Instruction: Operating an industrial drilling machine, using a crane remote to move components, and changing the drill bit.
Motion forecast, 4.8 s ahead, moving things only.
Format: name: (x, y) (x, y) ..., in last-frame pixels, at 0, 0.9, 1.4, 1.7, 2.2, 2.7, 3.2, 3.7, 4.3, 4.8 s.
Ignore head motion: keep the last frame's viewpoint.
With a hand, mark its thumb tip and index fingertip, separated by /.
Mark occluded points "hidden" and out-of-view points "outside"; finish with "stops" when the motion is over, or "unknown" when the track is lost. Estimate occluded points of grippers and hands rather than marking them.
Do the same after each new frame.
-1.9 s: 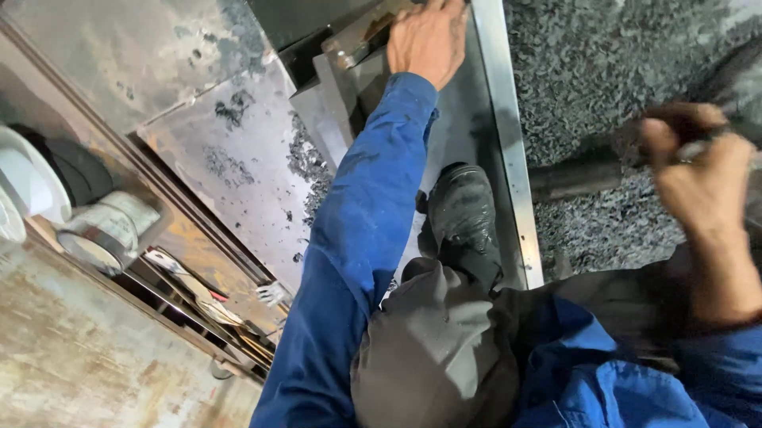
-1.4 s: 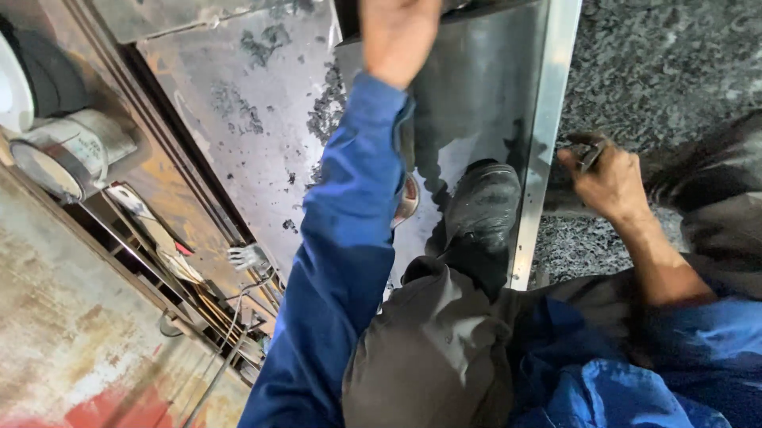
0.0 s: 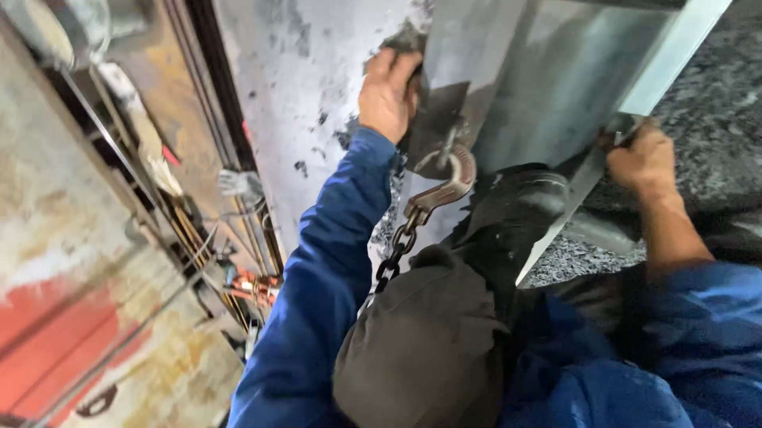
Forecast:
small metal clamp piece: (620, 128) (619, 135) (609, 144) (620, 154) (597, 191) (663, 176) (654, 195) (653, 204) (660, 203) (651, 199)
small dark metal block: (407, 50) (385, 195) (348, 213) (383, 104) hidden hidden hidden hidden hidden hidden
left hand: (409, 82)/(410, 55) (390, 221)/(397, 203) (353, 210)/(352, 202) (397, 106)/(389, 92) (756, 151)/outside (671, 158)/(689, 105) (716, 187)/(731, 169) (704, 159)/(701, 163) (708, 156)/(703, 158) (707, 154)/(699, 156)
right hand: (611, 143)/(630, 129) (597, 147)/(626, 131) (597, 155)/(627, 144) (613, 158)/(639, 144) (592, 195)/(615, 187) (636, 176)/(654, 167) (663, 200)/(637, 188) (630, 217)/(626, 200) (638, 217)/(645, 198) (635, 212)/(639, 188)

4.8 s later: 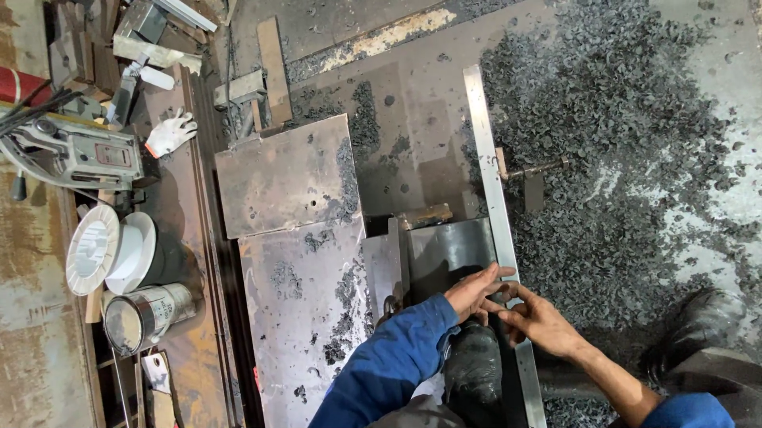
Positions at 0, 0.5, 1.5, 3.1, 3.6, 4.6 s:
left hand: (491, 263)/(513, 271) (493, 265)/(513, 273) (492, 264)/(514, 273) (457, 287)/(440, 262) (440, 287)/(420, 262) outside
right hand: (503, 314)/(501, 300) (502, 316)/(503, 310) (504, 316)/(501, 298) (529, 305)/(532, 300) (637, 256)/(635, 255) unknown

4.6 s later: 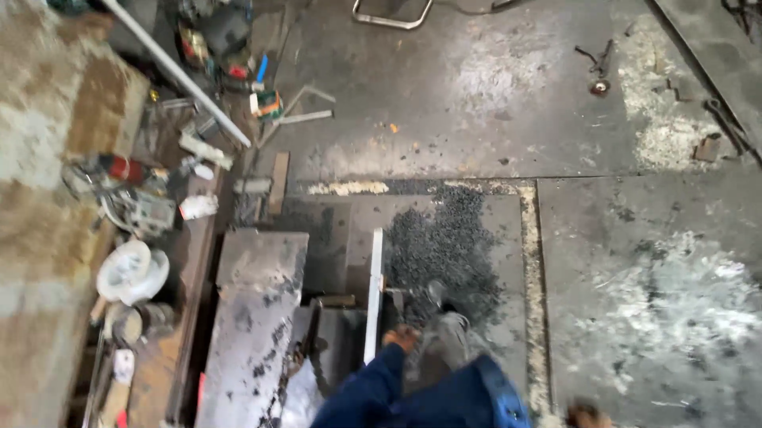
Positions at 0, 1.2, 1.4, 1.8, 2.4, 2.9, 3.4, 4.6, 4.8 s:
left hand: (424, 331)/(412, 325) (396, 250)/(402, 255) (396, 252)/(397, 264) (441, 304)/(448, 312) (451, 300)/(460, 306) (487, 293)/(498, 294) outside outside outside

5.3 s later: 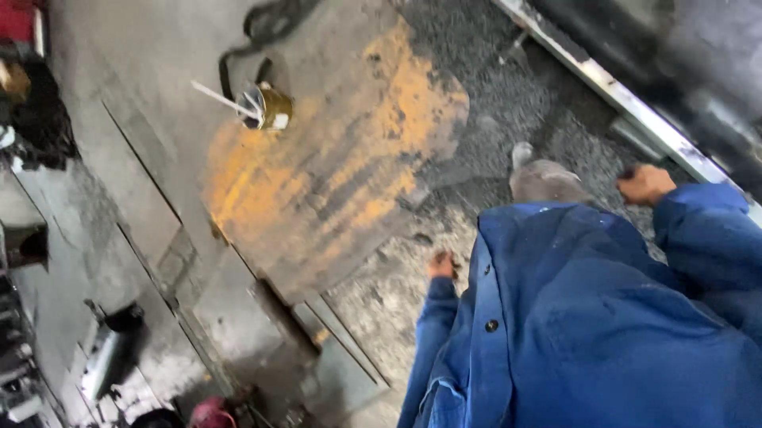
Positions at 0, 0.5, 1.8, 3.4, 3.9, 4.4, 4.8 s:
left hand: (449, 240)/(450, 245) (382, 139)/(385, 142) outside outside outside outside outside
right hand: (617, 175)/(622, 178) (535, 16)/(540, 23) outside (680, 60)/(675, 82) (749, 25)/(735, 44) outside outside

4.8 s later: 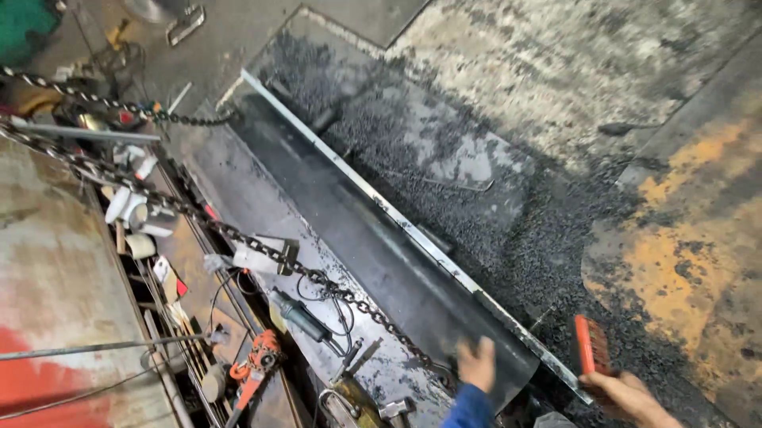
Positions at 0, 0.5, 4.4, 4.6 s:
red crane remote control: (592, 350) outside outside outside
left hand: (483, 337)/(458, 336) outside outside outside
right hand: (585, 378)/(593, 389) outside unknown

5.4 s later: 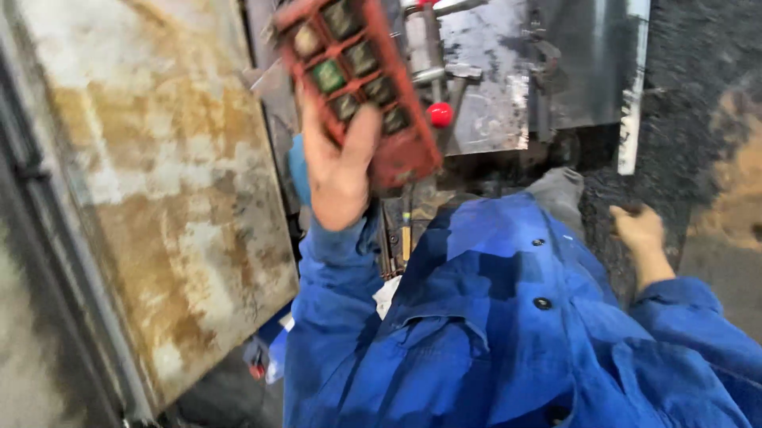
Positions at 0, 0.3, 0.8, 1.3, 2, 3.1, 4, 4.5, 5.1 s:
red crane remote control: (357, 89) (354, 82) (363, 92) (368, 85) (368, 75) (380, 118) (387, 105) (389, 108) (389, 114)
left hand: (366, 113)/(343, 71) (356, 86)/(335, 48) (373, 97)/(360, 45) (371, 82)/(358, 37) (367, 69)/(373, 21) (388, 118)/(395, 61) (393, 110)/(402, 51) (398, 114)/(408, 54) (392, 117)/(409, 63)
right hand: (613, 210)/(621, 211) (624, 188)/(628, 187) (550, 209)/(551, 202) (620, 254)/(620, 250) (525, 226)/(528, 220) (502, 243)/(507, 237) stops

